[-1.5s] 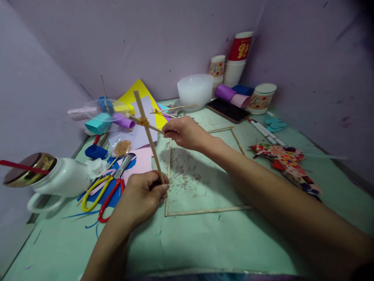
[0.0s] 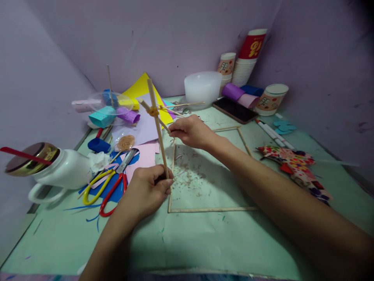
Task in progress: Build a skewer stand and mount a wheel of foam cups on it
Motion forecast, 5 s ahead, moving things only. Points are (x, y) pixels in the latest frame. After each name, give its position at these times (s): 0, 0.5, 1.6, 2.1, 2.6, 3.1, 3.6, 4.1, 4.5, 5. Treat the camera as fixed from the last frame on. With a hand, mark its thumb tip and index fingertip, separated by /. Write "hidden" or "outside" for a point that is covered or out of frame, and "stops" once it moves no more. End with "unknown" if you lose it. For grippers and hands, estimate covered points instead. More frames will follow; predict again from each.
right hand: (171, 134)/(170, 138) (171, 134)/(169, 138) (175, 132)/(166, 127) (176, 126)/(164, 115) (168, 135)/(167, 137) stops

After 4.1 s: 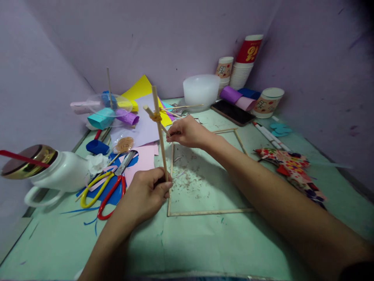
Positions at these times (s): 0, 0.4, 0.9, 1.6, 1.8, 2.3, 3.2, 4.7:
right hand: (168, 139)/(168, 141) (168, 139)/(167, 141) (168, 139)/(168, 141) (168, 139)/(167, 141) (169, 139)/(167, 140) (169, 139)/(166, 141) (170, 139)/(167, 141) (195, 120)/(184, 123)

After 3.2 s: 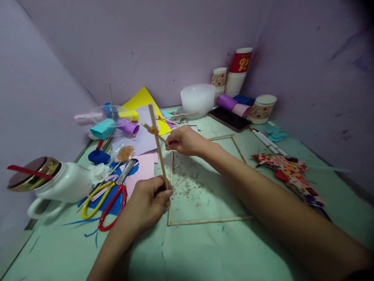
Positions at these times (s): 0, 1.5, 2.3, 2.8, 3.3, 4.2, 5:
right hand: (169, 147)/(167, 149) (192, 128)/(181, 132) (173, 148)/(168, 150) stops

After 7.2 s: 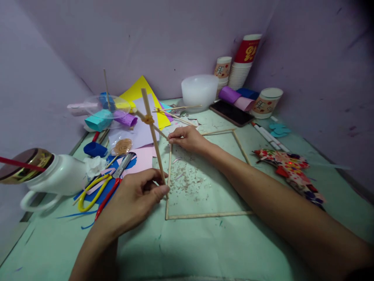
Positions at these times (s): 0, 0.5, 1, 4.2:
crossed wooden skewers tied with a rubber band: (153, 133) (153, 138) (148, 143) (142, 149)
left hand: (167, 186)/(167, 186) (170, 143)/(166, 129) (166, 137)/(168, 141) (163, 141)/(163, 142)
right hand: (169, 142)/(165, 141) (168, 141)/(165, 141) (172, 136)/(166, 132) (214, 71)/(218, 65)

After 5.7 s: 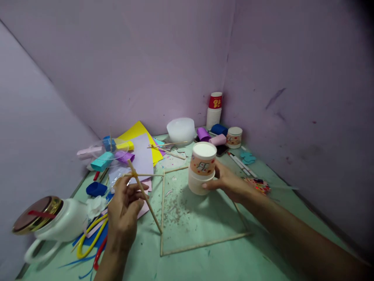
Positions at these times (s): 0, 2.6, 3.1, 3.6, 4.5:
crossed wooden skewers tied with a rubber band: (140, 186) hidden hidden hidden (153, 184)
short stack of floral paper cups: (202, 169) (189, 193) (189, 193) (189, 193) hidden
tall stack of red paper cups: (214, 111) hidden (215, 106) (213, 89) (187, 162)

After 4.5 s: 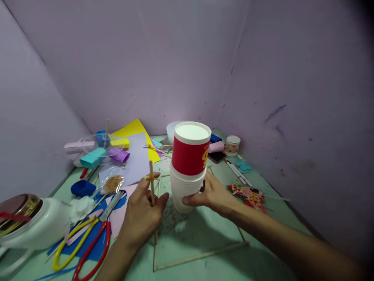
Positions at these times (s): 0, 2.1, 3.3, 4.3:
crossed wooden skewers tied with a rubber band: (153, 187) (164, 183) (153, 181) (146, 188)
tall stack of red paper cups: (189, 166) hidden outside hidden
left hand: (166, 191)/(158, 175) (169, 199)/(163, 174) (167, 191)/(161, 176) (171, 191)/(162, 176)

